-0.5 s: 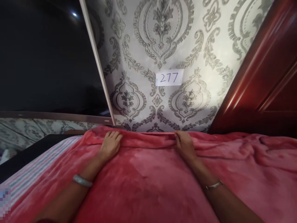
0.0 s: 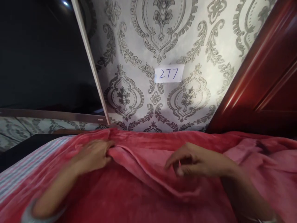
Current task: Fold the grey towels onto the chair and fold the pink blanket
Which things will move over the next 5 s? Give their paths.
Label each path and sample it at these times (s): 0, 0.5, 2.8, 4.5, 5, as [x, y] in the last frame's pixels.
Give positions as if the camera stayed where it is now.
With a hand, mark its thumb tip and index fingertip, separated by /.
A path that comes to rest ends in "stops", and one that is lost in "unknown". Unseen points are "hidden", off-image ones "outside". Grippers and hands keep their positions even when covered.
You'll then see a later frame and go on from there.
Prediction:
pink fleece blanket: [176, 183] [166, 179] [165, 180] [166, 182] [163, 185]
left hand: [112, 157]/[113, 154] [93, 142]/[95, 138] [89, 134]/[88, 136] [99, 137]/[97, 138] [116, 149]/[109, 150]
right hand: [171, 166]/[166, 166] [182, 139]/[178, 133] [182, 141]/[180, 142] [178, 141]/[176, 138] [166, 182]/[161, 181]

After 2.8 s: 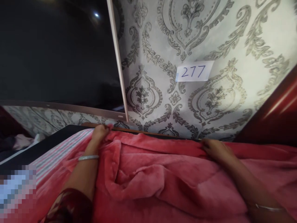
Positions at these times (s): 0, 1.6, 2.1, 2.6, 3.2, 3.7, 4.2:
pink fleece blanket: [181, 185] [183, 187] [180, 189] [176, 186] [176, 181] [176, 176] [176, 177]
left hand: [109, 128]/[108, 130] [118, 132]/[115, 132] [132, 145]/[126, 145] [105, 141]/[107, 139] [105, 122]/[106, 120] [106, 119]/[105, 116] [115, 129]/[110, 125]
right hand: [203, 146]/[201, 147] [199, 146]/[195, 142] [184, 187]/[178, 185] [184, 164]/[186, 168] [186, 146]/[183, 143] [195, 135]/[192, 128] [192, 142]/[188, 137]

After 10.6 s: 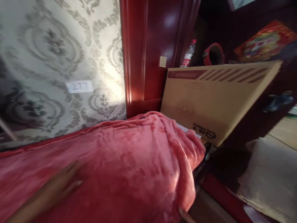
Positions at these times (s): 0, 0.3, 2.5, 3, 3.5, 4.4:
pink fleece blanket: hidden [121, 156] [122, 149] [119, 153] [115, 152] [120, 155]

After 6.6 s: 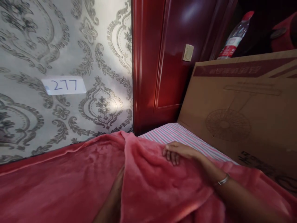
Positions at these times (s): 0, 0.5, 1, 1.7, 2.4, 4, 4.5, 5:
pink fleece blanket: [121, 183] [117, 189] [118, 180] [116, 178] [121, 178] [122, 191] [121, 193] hidden
right hand: [162, 148]/[164, 157] outside/[143, 216] [176, 113]/[176, 114] [169, 122]/[169, 116] [188, 132]/[188, 134] [188, 156]/[185, 154] outside unknown

